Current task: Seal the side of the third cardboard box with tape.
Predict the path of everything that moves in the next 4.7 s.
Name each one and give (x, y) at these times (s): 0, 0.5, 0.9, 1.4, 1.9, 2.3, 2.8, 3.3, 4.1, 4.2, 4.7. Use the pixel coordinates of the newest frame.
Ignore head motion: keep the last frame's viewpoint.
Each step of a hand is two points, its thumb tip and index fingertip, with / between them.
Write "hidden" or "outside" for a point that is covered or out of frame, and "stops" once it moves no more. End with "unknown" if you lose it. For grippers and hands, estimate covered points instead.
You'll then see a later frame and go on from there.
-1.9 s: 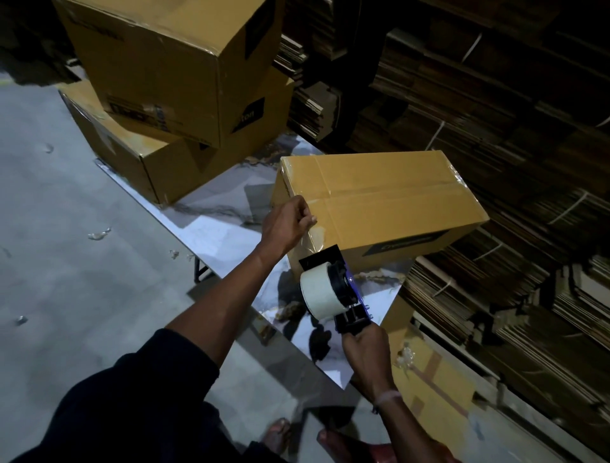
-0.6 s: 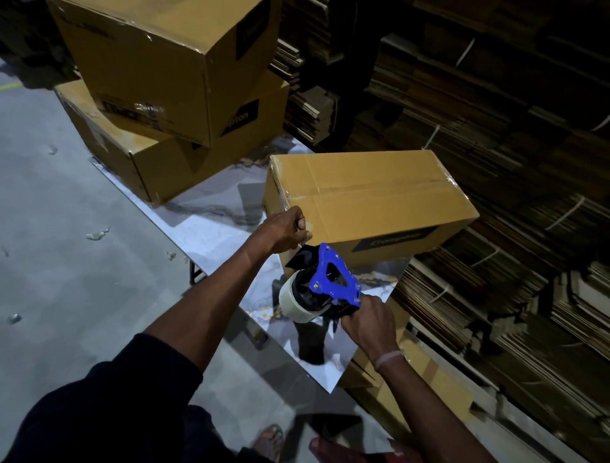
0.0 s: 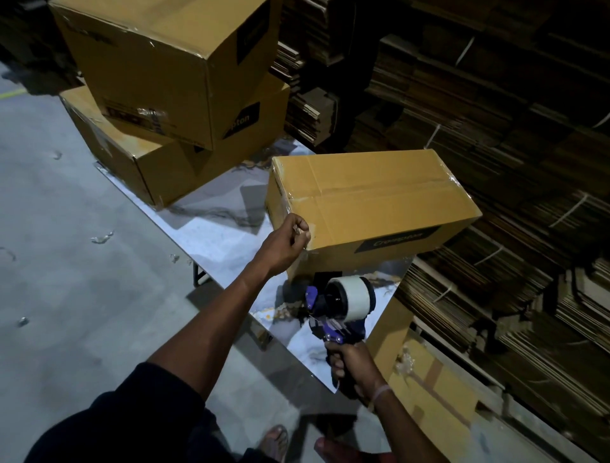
long brown Crompton cardboard box: (370, 205) (370, 205) (370, 205) (370, 205) (363, 204) (364, 207) (369, 211) (367, 210) (344, 188) stops
blue and black tape dispenser with tape roll: (338, 307) (336, 311) (338, 304) (331, 300) (310, 274) stops
left hand: (310, 232)/(305, 230) (315, 252)/(305, 232) (315, 258)/(305, 230) (307, 247)/(301, 227) (288, 196)/(279, 192) (288, 165)/(290, 156) (285, 163)/(288, 151) (285, 163)/(289, 153) (269, 172)/(269, 159) (282, 173)/(279, 155) (288, 171)/(276, 154)
right hand: (328, 350)/(340, 357) (308, 333)/(320, 345) (309, 318)/(313, 333) (310, 317)/(320, 340) (299, 232)/(319, 236) (294, 231)/(309, 240) (282, 190)/(292, 202) (289, 202)/(296, 213) (309, 210)/(355, 214) (319, 208)/(355, 220) (313, 213)/(345, 225)

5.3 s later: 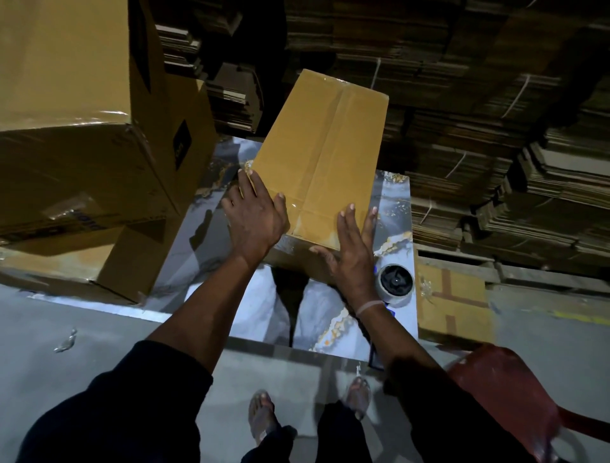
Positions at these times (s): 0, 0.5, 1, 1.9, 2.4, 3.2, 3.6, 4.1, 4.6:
long brown Crompton cardboard box: (319, 172) (319, 174) (318, 172) (322, 163) (321, 156) (322, 158) (320, 160) (313, 174) (315, 173)
left hand: (277, 196)/(248, 180) (277, 199)/(248, 182) (288, 178)/(260, 155) (311, 106)/(301, 86) (317, 91)/(306, 76) (314, 79)/(309, 73) (305, 94)/(296, 97) (287, 122)/(286, 117) (283, 133)/(277, 137)
right hand: (316, 242)/(346, 214) (330, 224)/(361, 203) (337, 209)/(362, 189) (362, 112)/(381, 103) (364, 92)/(371, 96) (364, 94)/(380, 89) (371, 91)/(391, 98) (371, 95)/(381, 110) (366, 153)/(378, 161)

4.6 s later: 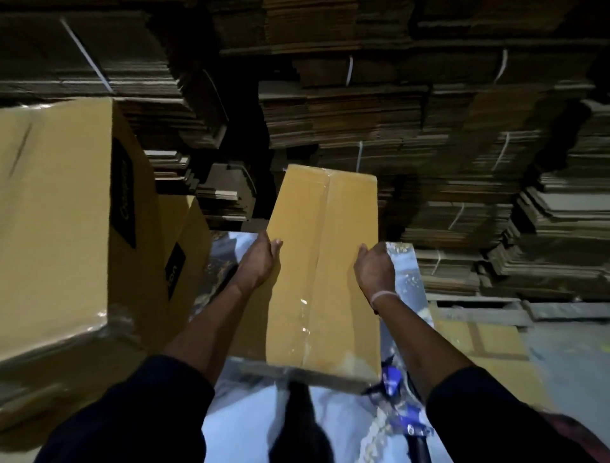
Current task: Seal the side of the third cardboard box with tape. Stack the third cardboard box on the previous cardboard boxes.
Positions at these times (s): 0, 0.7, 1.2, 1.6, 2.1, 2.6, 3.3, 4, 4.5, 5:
long brown Crompton cardboard box: (316, 272) (320, 283) (315, 296) (333, 265) (297, 139) (67, 100) (75, 136) (76, 151) (73, 147) (57, 156)
left hand: (277, 240)/(272, 242) (232, 366)/(245, 354) (219, 397)/(246, 392) (203, 391)/(245, 386) outside unknown
right hand: (366, 246)/(379, 249) (360, 375)/(370, 354) (383, 403)/(351, 406) (434, 392)/(394, 386) (525, 84)/(372, 122) outside outside outside outside outside

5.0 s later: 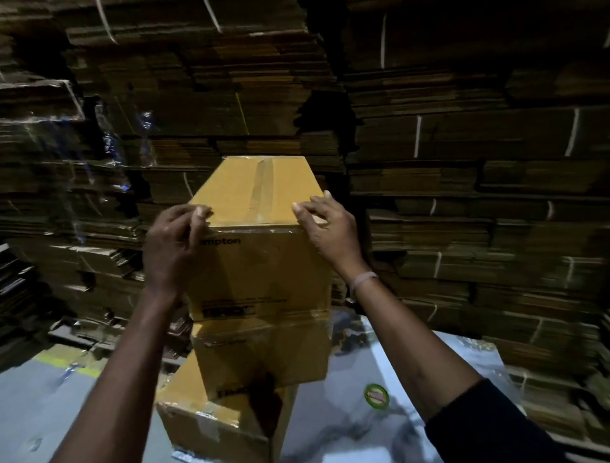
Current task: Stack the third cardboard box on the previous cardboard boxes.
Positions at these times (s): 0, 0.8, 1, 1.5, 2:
blue and black tape dispenser with tape roll: outside outside outside outside (512, 422)
left hand: (200, 210)/(206, 210) (419, 353)/(414, 321) (442, 455)/(431, 422) outside outside
right hand: (295, 209)/(300, 208) (449, 366)/(456, 341) (505, 462)/(518, 458) outside (498, 457)/(511, 461)

